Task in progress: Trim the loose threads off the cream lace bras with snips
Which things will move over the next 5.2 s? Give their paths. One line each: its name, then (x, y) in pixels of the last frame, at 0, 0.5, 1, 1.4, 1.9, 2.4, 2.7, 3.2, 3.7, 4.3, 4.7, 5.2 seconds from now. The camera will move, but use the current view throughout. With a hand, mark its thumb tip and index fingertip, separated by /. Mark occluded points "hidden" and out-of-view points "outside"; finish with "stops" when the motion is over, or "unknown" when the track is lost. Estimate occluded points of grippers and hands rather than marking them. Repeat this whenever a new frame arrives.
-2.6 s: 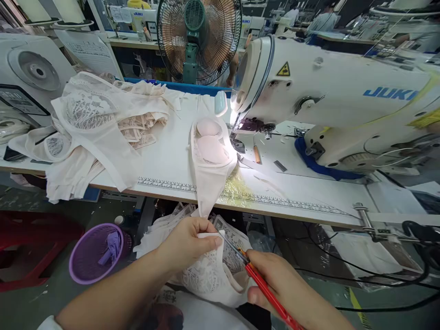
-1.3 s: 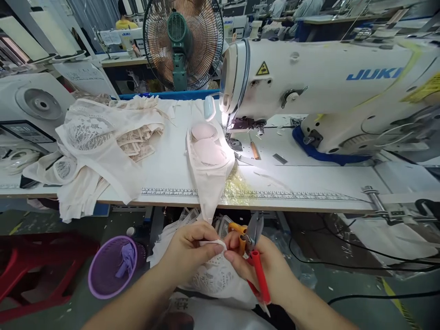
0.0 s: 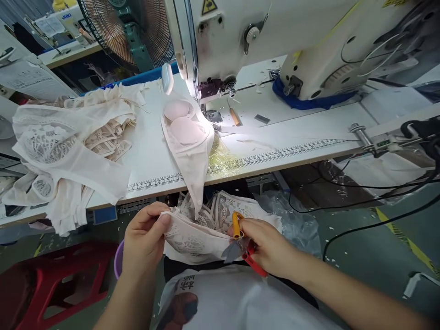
red and orange handled scissors: (243, 247) (243, 263) (288, 282) (300, 271) (214, 277) (232, 262) (228, 254) (226, 242) (217, 239) (239, 240) (255, 227) (266, 223)
cream lace bra: (196, 238) (180, 263) (180, 304) (207, 305) (183, 280) (183, 269) (180, 256) (177, 242) (190, 237) (203, 247) (208, 238) (211, 236)
left hand: (171, 214)/(164, 216) (122, 239)/(116, 246) (106, 283)/(100, 291) (129, 279)/(121, 281) (149, 268)/(150, 270) (140, 259)/(140, 256) (139, 255)/(143, 248) (143, 238)/(145, 234) (176, 239)/(184, 223) (190, 232)/(190, 240) (186, 228)/(186, 234) (186, 231)/(182, 239)
right hand: (245, 245)/(240, 247) (247, 252)/(239, 262) (263, 274)/(264, 276) (280, 270)/(280, 271) (222, 264)/(216, 275) (215, 263)/(222, 265) (215, 253)/(218, 257) (213, 240)/(212, 249) (211, 235)/(211, 240) (230, 234)/(234, 241) (239, 229)/(247, 229) (248, 222)/(250, 221)

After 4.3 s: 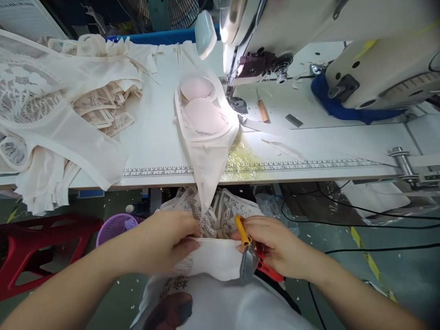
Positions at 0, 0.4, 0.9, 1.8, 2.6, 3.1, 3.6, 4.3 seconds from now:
red and orange handled scissors: (251, 255) (266, 240) (280, 239) (284, 254) (283, 249) (270, 251) (270, 252) (296, 259)
cream lace bra: (210, 258) (212, 244) (217, 244) (251, 252) (261, 250) (252, 245) stops
left hand: (196, 239)/(195, 248) (189, 229)/(187, 236) (188, 234)/(183, 241) (255, 239)/(250, 237) (247, 231)/(256, 243) (240, 226)/(249, 237) (240, 224)/(247, 235) (243, 224)/(243, 237)
right hand: (241, 245)/(245, 254) (248, 239)/(255, 240) (259, 233)/(263, 233) (266, 242)/(272, 246) (266, 267)/(283, 247) (258, 270)/(272, 253) (256, 267)/(273, 256) (275, 265)/(294, 258)

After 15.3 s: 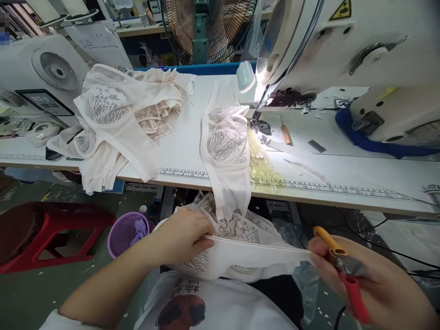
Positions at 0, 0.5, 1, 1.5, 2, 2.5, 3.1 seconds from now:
red and orange handled scissors: hidden (257, 263) (266, 270) (298, 267) (313, 245) (326, 230) (303, 262)
cream lace bra: (237, 258) (231, 267) (212, 262) (238, 270) (262, 274) (266, 272) (254, 265)
left hand: (209, 241)/(208, 244) (226, 255)/(224, 256) (183, 233)/(182, 244) (252, 238)/(248, 239) (272, 234)/(271, 243) (284, 242)/(272, 249) (275, 236)/(264, 240)

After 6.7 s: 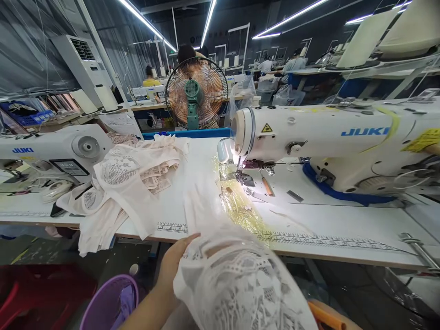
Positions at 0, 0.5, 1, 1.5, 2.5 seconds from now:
red and orange handled scissors: hidden hidden hidden (290, 306) (294, 285)
cream lace bra: (241, 284) (244, 308) outside (241, 317) (287, 326)

